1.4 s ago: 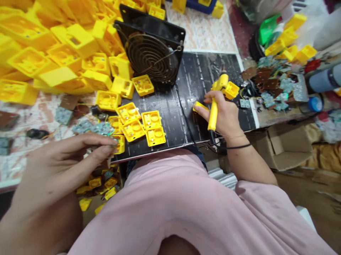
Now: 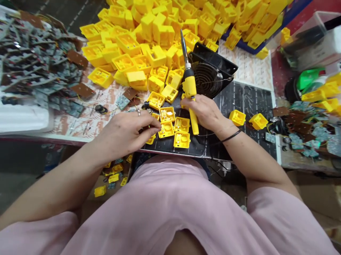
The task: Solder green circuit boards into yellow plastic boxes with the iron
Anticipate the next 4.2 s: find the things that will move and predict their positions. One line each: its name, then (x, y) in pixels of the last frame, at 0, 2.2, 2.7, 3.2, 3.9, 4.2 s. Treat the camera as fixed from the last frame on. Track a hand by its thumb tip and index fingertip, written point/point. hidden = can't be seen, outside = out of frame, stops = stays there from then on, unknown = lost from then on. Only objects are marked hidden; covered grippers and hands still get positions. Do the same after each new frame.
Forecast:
yellow soldering iron: (190, 89) (248, 139) (245, 136) (247, 133) (264, 129) (264, 127)
yellow plastic box: hidden (217, 134) (216, 134) (218, 134) (231, 127) (231, 128)
right hand: (186, 108)/(178, 103) (210, 143)/(217, 142) (209, 142)/(219, 138) (212, 140)/(224, 134) (224, 135)/(237, 132) (222, 133)/(237, 131)

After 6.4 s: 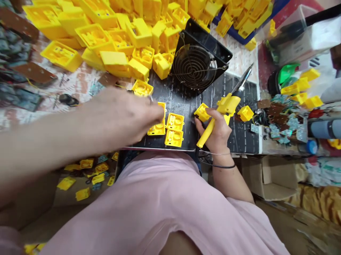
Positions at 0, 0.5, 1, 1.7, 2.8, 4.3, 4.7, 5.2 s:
yellow soldering iron: (226, 108) (213, 109) (216, 111) (225, 113) (230, 115) (255, 119) (252, 115) (251, 118)
yellow plastic box: (202, 112) (194, 118) (190, 117) stops
yellow plastic box: (142, 89) (142, 89) (147, 82) (154, 74) (176, 117) hidden hidden hidden
yellow plastic box: hidden hidden hidden hidden hidden (138, 71) (141, 76) (144, 63)
left hand: (149, 118)/(148, 123) (166, 139)/(170, 142) unknown
right hand: (198, 119)/(205, 112) (191, 122)/(192, 115) (189, 126)/(199, 116) (197, 122)/(204, 116) (201, 126)/(209, 122) (221, 124)/(233, 121) (216, 124)/(228, 121) (215, 124)/(227, 122)

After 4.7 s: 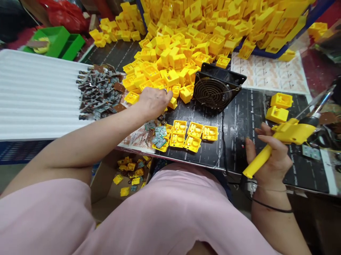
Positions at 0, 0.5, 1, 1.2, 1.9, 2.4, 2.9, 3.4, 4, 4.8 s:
yellow soldering iron: (290, 133) (287, 136) (279, 138) (279, 141) (245, 146) (227, 138) (230, 141) (233, 144) (226, 143) (235, 144)
yellow plastic box: (172, 103) (170, 98) (178, 119) (183, 123) (214, 155) (207, 147) stops
left hand: (164, 100)/(166, 98) (176, 95)/(167, 92) (187, 116)/(175, 111) (185, 118)/(179, 116) (185, 118)/(188, 122) (158, 132)/(162, 131) (183, 123)/(181, 123) (186, 123)/(184, 125) stops
right hand: (242, 141)/(256, 138) (239, 142)/(253, 140) (233, 145)/(244, 144) (234, 147)/(245, 146) (216, 167)/(226, 158) (205, 154)/(210, 148) unknown

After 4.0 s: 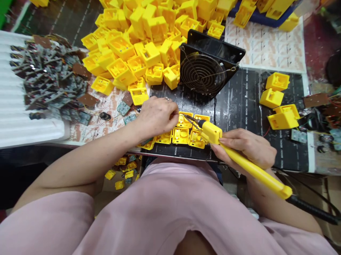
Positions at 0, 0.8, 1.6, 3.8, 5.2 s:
yellow soldering iron: (217, 137) (227, 138) (220, 140) (212, 118) (236, 152)
left hand: (173, 115)/(171, 116) (174, 114)/(173, 117) (173, 120)/(169, 124) (159, 122)/(168, 110) (172, 129)/(170, 131)
right hand: (209, 142)/(218, 146) (221, 145)/(230, 142) (215, 147)/(227, 150) (188, 149)/(192, 141) (228, 158)/(241, 146)

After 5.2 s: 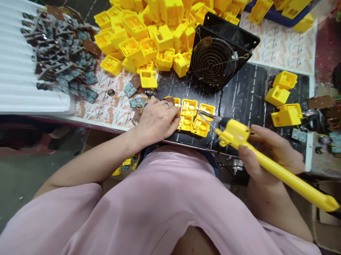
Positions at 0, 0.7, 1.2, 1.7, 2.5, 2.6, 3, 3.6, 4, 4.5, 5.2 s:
yellow soldering iron: (239, 138) (225, 138) (229, 136) (222, 144) (261, 135) (266, 120) (223, 107) (211, 104) (215, 103) (212, 77) (216, 77)
yellow plastic box: (207, 111) (207, 111) (207, 111) (207, 111) (207, 111) (207, 111) (205, 113) (193, 113) (191, 112) stops
yellow plastic box: (201, 127) (201, 127) (201, 127) (201, 127) (201, 127) (201, 127) (200, 128) (187, 128) stops
green circuit board with brown back: (130, 89) (130, 89) (130, 89) (130, 89) (130, 89) (130, 89) (130, 89) (120, 77) (106, 60) (185, 98) (187, 104)
left hand: (177, 115)/(175, 118) (178, 114)/(173, 118) (178, 115)/(174, 122) (180, 119)/(173, 125) (180, 119)/(172, 124) (180, 119)/(173, 124) (183, 132)/(192, 107) (139, 98)/(141, 88) (101, 54)/(107, 57) (162, 79)/(173, 75) (168, 107)/(188, 89)
right hand: (230, 146)/(246, 131) (213, 146)/(222, 149) (220, 144)/(231, 133) (218, 153)/(225, 151) (236, 156)/(275, 130) (227, 149)/(246, 123) (197, 143)/(206, 121) (182, 139)/(190, 119) (193, 120)/(190, 117) (179, 103)/(193, 93) (182, 110)/(190, 99)

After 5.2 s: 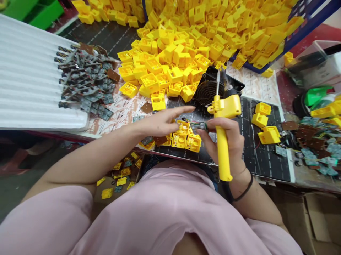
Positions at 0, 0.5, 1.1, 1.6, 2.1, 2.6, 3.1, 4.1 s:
yellow soldering iron: (225, 110) (252, 111) (226, 120) (262, 144) (230, 151) (225, 149) (235, 148) (236, 145)
green circuit board with brown back: (199, 125) (218, 123) (201, 131) hidden hidden hidden hidden hidden
left hand: (183, 127)/(198, 113) (185, 126)/(189, 123) (212, 115)/(209, 118) (186, 126)/(184, 127) (187, 129)/(182, 129) (188, 129)/(183, 130) (190, 129)/(184, 130) (190, 123)/(188, 126)
right hand: (198, 130)/(207, 124) (214, 125)/(221, 119) (196, 136)/(208, 130) (268, 167)/(275, 134) (226, 158)/(235, 153) (221, 156)/(230, 159) (229, 152)/(238, 155) (229, 152)/(244, 139)

